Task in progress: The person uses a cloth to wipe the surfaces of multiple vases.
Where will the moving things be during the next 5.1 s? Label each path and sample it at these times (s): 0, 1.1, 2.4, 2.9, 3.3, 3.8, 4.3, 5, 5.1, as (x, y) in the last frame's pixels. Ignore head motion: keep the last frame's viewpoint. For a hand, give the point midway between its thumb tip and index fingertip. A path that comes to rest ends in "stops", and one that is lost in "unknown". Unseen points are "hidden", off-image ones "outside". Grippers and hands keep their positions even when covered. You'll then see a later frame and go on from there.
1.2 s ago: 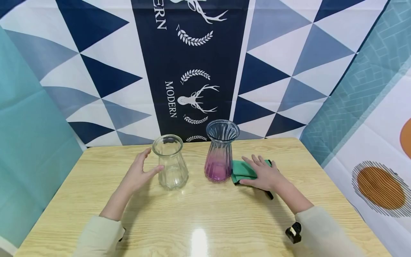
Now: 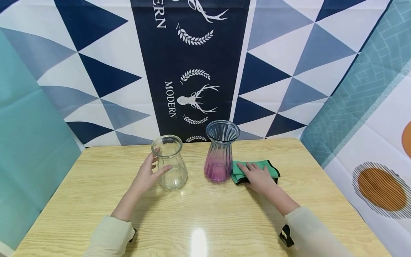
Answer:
green cloth with black trim: (255, 171) (252, 166) (202, 175) (192, 172) (188, 172) (187, 173) (189, 177) (194, 187) (194, 184)
right hand: (248, 173) (248, 163) (202, 162) (193, 158) (188, 159) (187, 159) (189, 163) (192, 172) (193, 168)

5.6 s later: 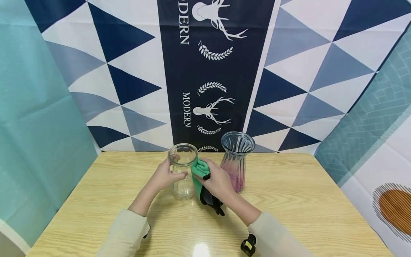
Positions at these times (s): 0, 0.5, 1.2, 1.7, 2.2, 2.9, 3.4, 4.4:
green cloth with black trim: (204, 184) (207, 196) (206, 185) (207, 188) (209, 196) (206, 186) (210, 197) (208, 189)
right hand: (204, 168) (207, 180) (206, 168) (206, 173) (207, 180) (206, 170) (207, 182) (207, 174)

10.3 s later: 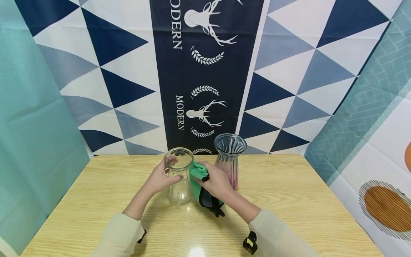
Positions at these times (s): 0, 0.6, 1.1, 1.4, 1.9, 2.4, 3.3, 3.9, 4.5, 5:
green cloth with black trim: (202, 187) (205, 198) (202, 188) (202, 188) (205, 197) (203, 187) (205, 194) (203, 189) (206, 197) (203, 188)
right hand: (202, 171) (202, 182) (201, 172) (200, 172) (202, 183) (202, 171) (203, 179) (201, 174) (202, 183) (201, 172)

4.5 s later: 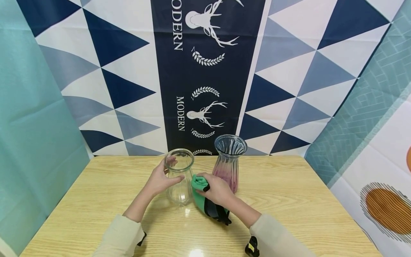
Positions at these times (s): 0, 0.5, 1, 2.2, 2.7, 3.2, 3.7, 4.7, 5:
green cloth with black trim: (206, 198) (203, 189) (204, 193) (203, 193) (207, 199) (203, 189) (207, 200) (204, 193) (207, 200)
right hand: (203, 184) (202, 173) (202, 178) (201, 178) (203, 185) (201, 174) (203, 186) (202, 177) (204, 186)

